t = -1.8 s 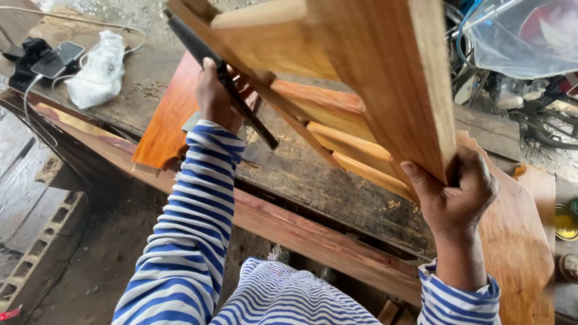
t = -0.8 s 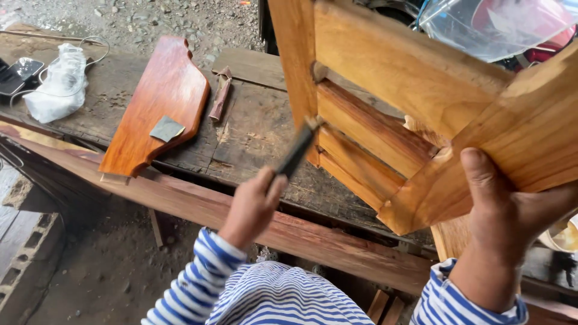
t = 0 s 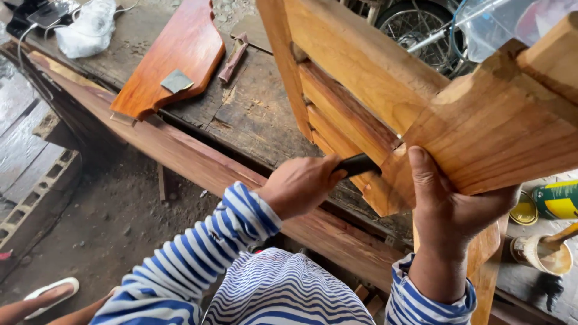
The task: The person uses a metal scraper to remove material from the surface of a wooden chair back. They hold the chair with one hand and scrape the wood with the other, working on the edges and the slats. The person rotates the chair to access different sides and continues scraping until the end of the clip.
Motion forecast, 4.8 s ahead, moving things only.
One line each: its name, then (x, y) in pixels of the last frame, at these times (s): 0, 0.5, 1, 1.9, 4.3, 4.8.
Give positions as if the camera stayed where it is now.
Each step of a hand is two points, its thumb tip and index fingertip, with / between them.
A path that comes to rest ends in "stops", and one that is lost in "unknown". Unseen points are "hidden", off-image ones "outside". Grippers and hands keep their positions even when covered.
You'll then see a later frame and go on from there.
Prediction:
slatted wooden chair back: (375, 113) (373, 103) (366, 106) (360, 93) hidden (357, 79)
long black scraper: (358, 165) (362, 167) (353, 147) (352, 136) (327, 102) (364, 150)
left hand: (344, 172)/(334, 176) (327, 186)/(338, 175) (322, 166)/(346, 141) (312, 145)/(340, 136) (307, 119)/(310, 108) (356, 168)/(344, 171)
right hand: (420, 145)/(497, 131) (411, 136)/(495, 132) (407, 121)/(496, 112) (419, 103)/(478, 102) unknown

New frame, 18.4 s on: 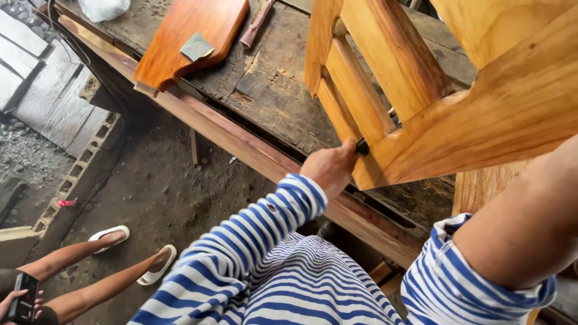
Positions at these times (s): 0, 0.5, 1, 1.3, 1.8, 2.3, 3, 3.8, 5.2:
slatted wooden chair back: hidden hidden (419, 83) (441, 82) (429, 88) (413, 87) (397, 90) (394, 92) hidden
long black scraper: (361, 146) (323, 82) (337, 124) (320, 87) (328, 111) (343, 156) (345, 147) hidden (325, 94)
left hand: (347, 165)/(358, 149) (322, 95)/(314, 89) (320, 145)/(322, 128) (316, 95)/(314, 82) (321, 127)/(315, 121) (334, 169)/(327, 165) (324, 164)/(327, 149) (326, 116)/(323, 96) (322, 106)/(315, 107)

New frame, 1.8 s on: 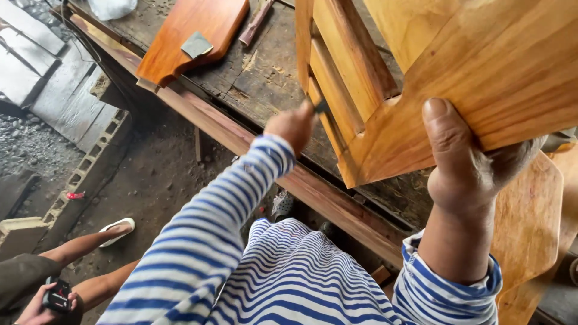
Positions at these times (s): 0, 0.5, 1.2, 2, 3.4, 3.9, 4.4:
slatted wooden chair back: (393, 72) (382, 73) (369, 78) (366, 79) hidden (365, 66) (317, 55)
long black scraper: (320, 107) (333, 151) (336, 142) hidden (317, 90) (312, 95) (309, 95)
left hand: (312, 122)/(307, 116) (323, 164)/(317, 160) (314, 159)/(319, 144) (318, 112)/(316, 93) (314, 102)/(308, 103) (308, 103)/(302, 107) (305, 105)/(299, 110)
right hand: (436, 100)/(496, 61) (446, 104)/(503, 81) (454, 106)/(448, 87) (415, 131)/(483, 106) unknown

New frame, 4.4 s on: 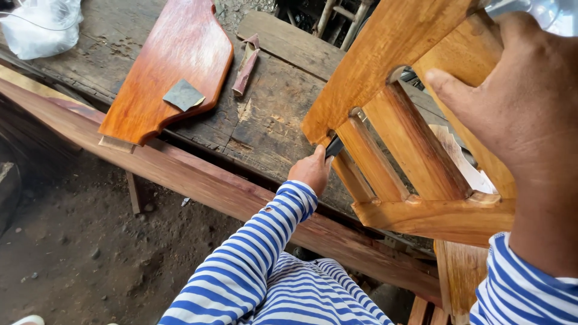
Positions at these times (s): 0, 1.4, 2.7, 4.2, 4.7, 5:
slatted wooden chair back: (424, 140) (446, 190) (402, 174) (413, 167) (418, 163) (423, 158)
long black scraper: (333, 147) (352, 122) (355, 124) (340, 137) (344, 131) (335, 147)
left hand: (332, 157)/(322, 161) (349, 133)/(335, 133) (355, 134)/(341, 130) (327, 157)/(324, 158) (331, 150)/(326, 149) (326, 168)/(317, 170)
right hand: (432, 67)/(487, 42) (561, 253)/(573, 229) (472, 229)/(477, 222) (445, 175)/(472, 160) (448, 149)/(490, 157) (444, 138)/(492, 157)

